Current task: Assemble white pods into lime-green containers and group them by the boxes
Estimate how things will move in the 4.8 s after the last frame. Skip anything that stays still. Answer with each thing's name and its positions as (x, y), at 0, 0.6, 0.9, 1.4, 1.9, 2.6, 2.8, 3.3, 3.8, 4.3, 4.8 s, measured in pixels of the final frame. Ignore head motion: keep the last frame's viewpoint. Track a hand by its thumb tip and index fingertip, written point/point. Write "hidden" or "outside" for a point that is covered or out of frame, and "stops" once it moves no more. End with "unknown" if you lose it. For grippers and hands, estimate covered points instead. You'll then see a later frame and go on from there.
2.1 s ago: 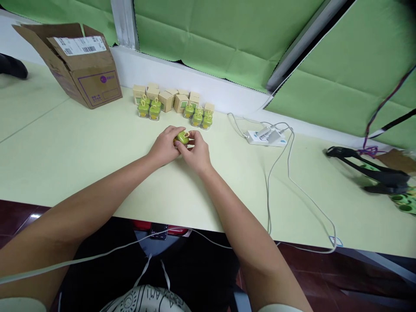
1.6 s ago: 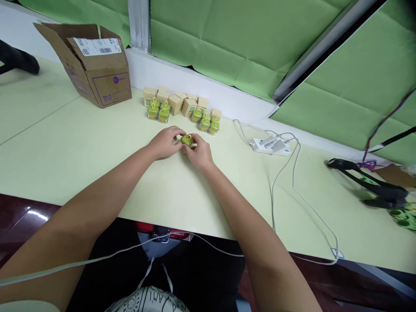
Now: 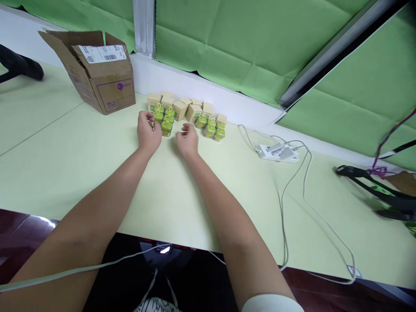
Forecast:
lime-green container cap: (210, 129) (200, 139) (192, 154) (191, 152) (192, 152) (205, 148) (207, 148) (205, 147) (209, 144) (206, 145) hidden
clear plastic container base: (209, 134) (199, 145) hidden hidden hidden (186, 149) (185, 145) hidden hidden hidden hidden
small yellow plastic loop: (211, 122) (201, 138) (195, 147) (193, 146) hidden hidden hidden hidden hidden hidden hidden
left hand: (157, 123)/(156, 117) (187, 147)/(193, 139) (193, 163)/(198, 142) (195, 163)/(197, 143) (196, 163)/(198, 149) (191, 155)/(191, 143) (187, 151)/(190, 136) (200, 148)/(200, 143) (200, 149)/(205, 143) (197, 149)/(203, 144) (197, 150)/(201, 147)
right hand: (180, 132)/(184, 124) (205, 137)/(200, 134) (194, 150)/(193, 149) (195, 148)/(194, 150) (198, 146)/(197, 150) (208, 145)/(209, 147) (209, 147)/(209, 147) (205, 144)/(206, 141) (204, 141)/(203, 137) (203, 142)/(198, 141) (199, 143)/(195, 143)

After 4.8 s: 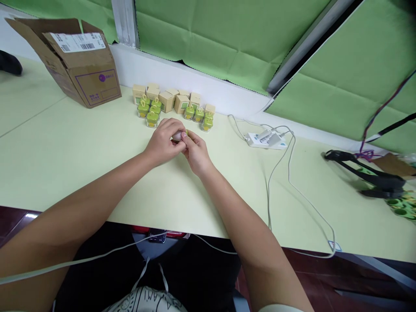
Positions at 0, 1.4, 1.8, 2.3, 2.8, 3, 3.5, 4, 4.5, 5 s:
lime-green container cap: hidden (189, 131) (192, 131) (202, 134) (201, 135) (199, 136) (189, 134) stops
white pod: (177, 136) (179, 135) (183, 135) (183, 141) (180, 145) (180, 142) hidden hidden hidden hidden
left hand: (180, 139)/(184, 136) (182, 139)/(187, 134) (186, 139)/(188, 132) (185, 145)/(189, 138) (182, 148)/(185, 142) (182, 144)/(184, 141) (187, 143)/(191, 129) (176, 137)/(186, 123) (182, 131)/(189, 114) (184, 132)/(192, 119)
right hand: (180, 130)/(178, 132) (184, 131)/(182, 130) (187, 129)/(187, 128) (201, 123)/(205, 129) (201, 123)/(204, 129) (198, 125)/(202, 130) (184, 129)/(187, 131) (184, 126)/(186, 130) (195, 118)/(184, 127) (196, 120)/(184, 126)

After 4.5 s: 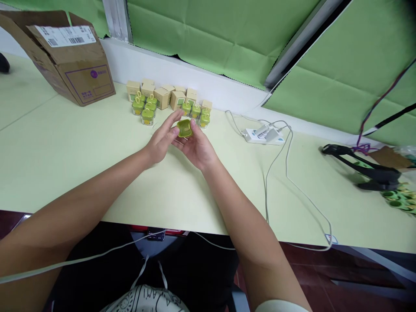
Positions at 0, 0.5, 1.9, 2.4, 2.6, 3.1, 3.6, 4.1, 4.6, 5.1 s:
lime-green container cap: (185, 129) (183, 130) (187, 129) (186, 129) (182, 129) (172, 125) (175, 123) (173, 119) (178, 127) (184, 129)
left hand: (178, 128)/(184, 111) (179, 129)/(188, 116) (182, 132)/(189, 119) (180, 128)/(188, 120) (186, 137)/(189, 119) (182, 129)/(180, 114) (176, 125)/(184, 113) (175, 122)/(182, 114) (178, 121)/(188, 122) (188, 127)/(185, 129)
right hand: (189, 114)/(179, 124) (191, 116)/(179, 122) (196, 113)/(182, 123) (195, 113)/(182, 124) (186, 116)/(183, 124) (178, 121)/(180, 131) (178, 125)/(181, 130) (178, 125)/(178, 127) (182, 123)/(184, 129) (188, 119)/(189, 127)

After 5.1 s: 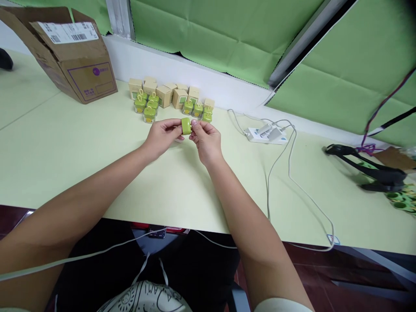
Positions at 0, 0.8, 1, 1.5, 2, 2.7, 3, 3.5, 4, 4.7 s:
lime-green container cap: (186, 127) (186, 126) (185, 127) (189, 137) (201, 139) (190, 148) (189, 150) (189, 150) (189, 150) (191, 147)
small yellow plastic loop: hidden hidden hidden (185, 136) (183, 135) (184, 136) (187, 135) (186, 132) (206, 128) (203, 128)
left hand: (190, 125)/(187, 127) (187, 131)/(182, 132) (185, 134)/(183, 135) (183, 138)/(185, 139) (181, 139)/(185, 137) (181, 140)/(183, 138) (183, 139)/(184, 137) (185, 133)/(186, 131) (183, 136)/(188, 133) (185, 152)/(187, 156)
right hand: (191, 117)/(192, 125) (177, 124)/(188, 121) (177, 128)/(185, 122) (186, 134)/(189, 129) (198, 137)/(198, 133) (191, 147)/(185, 146) (191, 136)/(189, 134) (184, 131)/(188, 135) (202, 121)/(206, 128) (201, 126)/(205, 130)

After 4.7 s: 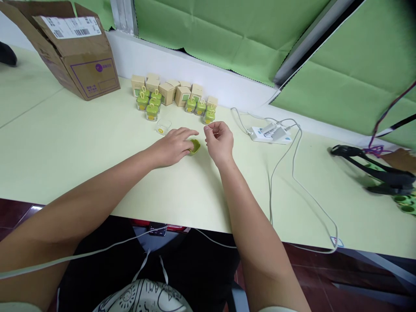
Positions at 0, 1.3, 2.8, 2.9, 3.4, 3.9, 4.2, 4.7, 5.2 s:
lime-green container cap: (194, 146) (187, 134) (187, 136) (187, 137) (187, 138) (186, 137) (186, 137) (193, 136) (193, 137)
small yellow plastic loop: (206, 127) (192, 129) hidden hidden hidden hidden hidden hidden hidden
left hand: (187, 150)/(189, 154) (188, 141)/(193, 128) (186, 141)/(197, 132) (186, 141)/(197, 132) (184, 141)/(199, 133) (184, 139)/(197, 130) (187, 140)/(199, 130) stops
right hand: (204, 124)/(208, 129) (191, 129)/(194, 130) (192, 135)/(188, 134) (192, 136)/(187, 135) (191, 137)/(187, 139) (191, 135)/(185, 135) (189, 134)/(192, 134) stops

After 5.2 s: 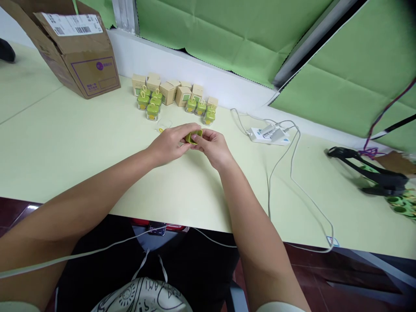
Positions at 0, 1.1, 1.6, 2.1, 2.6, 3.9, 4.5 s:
lime-green container cap: (194, 137) (194, 136) (170, 112) (179, 126) (181, 129) stops
white pod: hidden hidden (182, 136) (190, 132) (192, 130) stops
left hand: (188, 143)/(203, 131) (188, 139)/(199, 128) (171, 122)/(172, 105) (176, 132)/(185, 119) (177, 135)/(189, 125) stops
right hand: (188, 136)/(191, 136) (190, 132)/(192, 136) (179, 140)/(179, 134) (190, 133)/(193, 124) (191, 132)/(195, 126) (190, 131)/(195, 124) (197, 128)/(196, 126)

